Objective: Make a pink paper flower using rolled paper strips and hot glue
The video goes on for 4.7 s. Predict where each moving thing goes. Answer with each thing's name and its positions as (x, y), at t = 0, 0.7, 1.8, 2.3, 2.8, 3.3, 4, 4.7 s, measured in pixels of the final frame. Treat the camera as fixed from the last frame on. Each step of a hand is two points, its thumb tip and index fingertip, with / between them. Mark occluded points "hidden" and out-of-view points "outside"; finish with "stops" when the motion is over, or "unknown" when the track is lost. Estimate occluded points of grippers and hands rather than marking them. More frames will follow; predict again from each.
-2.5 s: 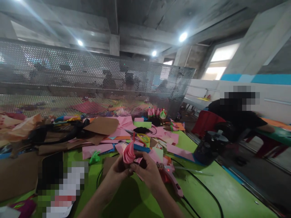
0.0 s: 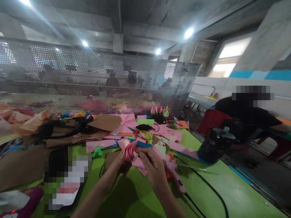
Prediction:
pink rolled paper flower with brown base: (130, 152) (132, 159) (130, 161) (133, 165) (133, 168) (135, 179) (135, 185) (136, 185)
pink hot glue gun: (173, 170) (173, 170) (171, 171) (182, 166) (187, 166) (184, 183) (182, 199) (175, 196)
left hand: (130, 155)/(133, 156) (126, 164)/(131, 156) (130, 165)/(124, 159) (133, 169)/(129, 163) (135, 171)/(132, 167) (133, 167)/(132, 171) (133, 170)/(132, 175) (134, 169)/(133, 175)
right hand: (141, 153)/(137, 153) (149, 150)/(142, 151) (175, 179)/(176, 176) (181, 179)/(182, 174) (182, 179)/(182, 175) (175, 193)/(169, 186) (172, 206)/(169, 204) (164, 199)/(165, 200)

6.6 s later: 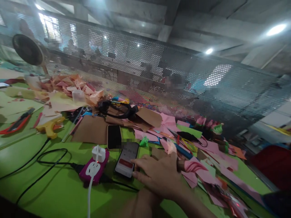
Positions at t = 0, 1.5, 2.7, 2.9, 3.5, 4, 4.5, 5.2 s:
pink rolled paper flower with brown base: (191, 166) (222, 195) (209, 189) (209, 189) (211, 187) (193, 168) (192, 166) (197, 167)
left hand: (164, 161)/(167, 164) (204, 190)/(218, 187) (197, 184)/(201, 185) (193, 184)/(203, 180) (198, 187)/(203, 179) (208, 186)/(198, 172) (206, 183)/(195, 166) (207, 185)/(200, 177)
right hand: (136, 170)/(131, 166) (238, 201)/(232, 188) (212, 192)/(210, 186) (214, 193)/(209, 179) (219, 193)/(217, 173) (218, 182)/(211, 173) (215, 181)/(213, 171) (210, 178)/(210, 178)

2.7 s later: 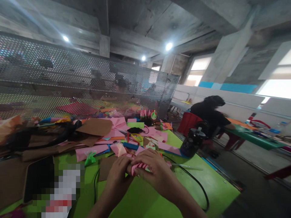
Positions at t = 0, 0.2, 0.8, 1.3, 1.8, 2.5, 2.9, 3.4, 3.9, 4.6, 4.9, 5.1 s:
pink rolled paper flower with brown base: (136, 168) (136, 168) (136, 167) (126, 158) (127, 156) stops
left hand: (133, 169)/(135, 168) (131, 171)/(136, 163) (134, 171)/(136, 162) (135, 166)/(133, 158) (135, 165)/(132, 153) (136, 166)/(134, 161) (136, 167)/(135, 160) (136, 167)/(135, 154) (136, 167)/(135, 155) (136, 168)/(135, 158) (136, 168)/(135, 158) (136, 170)/(132, 166)
right hand: (134, 171)/(132, 168) (135, 171)/(128, 163) (136, 170)/(131, 155) (138, 160)/(133, 155) (138, 159)/(136, 153) (136, 159)/(134, 159) (135, 160)/(133, 161) (135, 160)/(131, 161) (135, 162)/(133, 164) stops

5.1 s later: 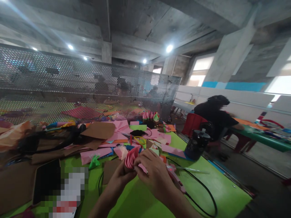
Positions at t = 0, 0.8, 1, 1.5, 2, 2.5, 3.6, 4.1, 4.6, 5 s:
left hand: (138, 173)/(135, 169) (133, 169)/(132, 156) (129, 170)/(131, 160) (131, 167)/(133, 161) (137, 167)/(138, 161) (134, 168)/(133, 162) (126, 163)/(132, 166) (128, 163)/(134, 168) (127, 162)/(132, 165) (128, 162)/(131, 167)
right hand: (137, 165)/(135, 168) (144, 160)/(141, 157) (140, 160)/(137, 156) (133, 166)/(133, 157) (135, 167)/(135, 157) (135, 170)/(135, 160) (143, 162)/(143, 162) (139, 165)/(140, 166) (139, 166)/(139, 167) (138, 166)/(137, 166)

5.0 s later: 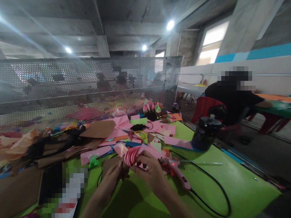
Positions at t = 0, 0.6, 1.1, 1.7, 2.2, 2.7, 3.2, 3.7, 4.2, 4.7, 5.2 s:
pink rolled paper flower with brown base: (130, 157) (129, 155) (130, 155) (118, 150) (120, 148) (123, 155) (127, 157) (115, 156) (115, 154) (126, 160) (128, 160)
left hand: (122, 161)/(128, 165) (122, 160)/(128, 158) (123, 161)/(126, 157) (116, 160)/(117, 154) (116, 154)/(122, 159) (117, 161)/(123, 161) (125, 175)/(126, 167) (117, 171)/(117, 164) (119, 171)/(118, 161) (132, 175)/(126, 168) (132, 176)/(127, 168)
right hand: (131, 166)/(129, 165) (131, 168)/(131, 162) (138, 159)/(135, 158) (139, 159)/(137, 161) (142, 156)/(143, 167) (139, 160)/(142, 164) (142, 156)/(141, 161) (134, 161)/(133, 159) (125, 170)/(125, 170) (127, 170)/(128, 162) (128, 169)/(127, 161)

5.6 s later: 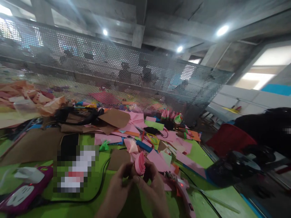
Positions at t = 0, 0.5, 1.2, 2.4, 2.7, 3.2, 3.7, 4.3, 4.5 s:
pink rolled paper flower with brown base: (139, 165) (134, 177) (139, 196) (143, 212) (143, 212) (145, 213) (146, 217) (146, 212) (145, 208)
left hand: (135, 181)/(136, 166) (133, 178)/(137, 170) (135, 194)/(137, 191) (137, 207)/(141, 204) (137, 206)/(142, 205) (139, 206)/(144, 202) (140, 208)/(142, 207) (139, 206)/(144, 201) (137, 206)/(142, 201)
right hand: (135, 175)/(139, 163) (160, 171)/(146, 165) (145, 189)/(143, 184) (144, 204)/(141, 208) (143, 205)/(142, 209) (149, 200)/(147, 206) (143, 209)/(139, 206) (148, 199)/(148, 204) (147, 199)/(147, 201)

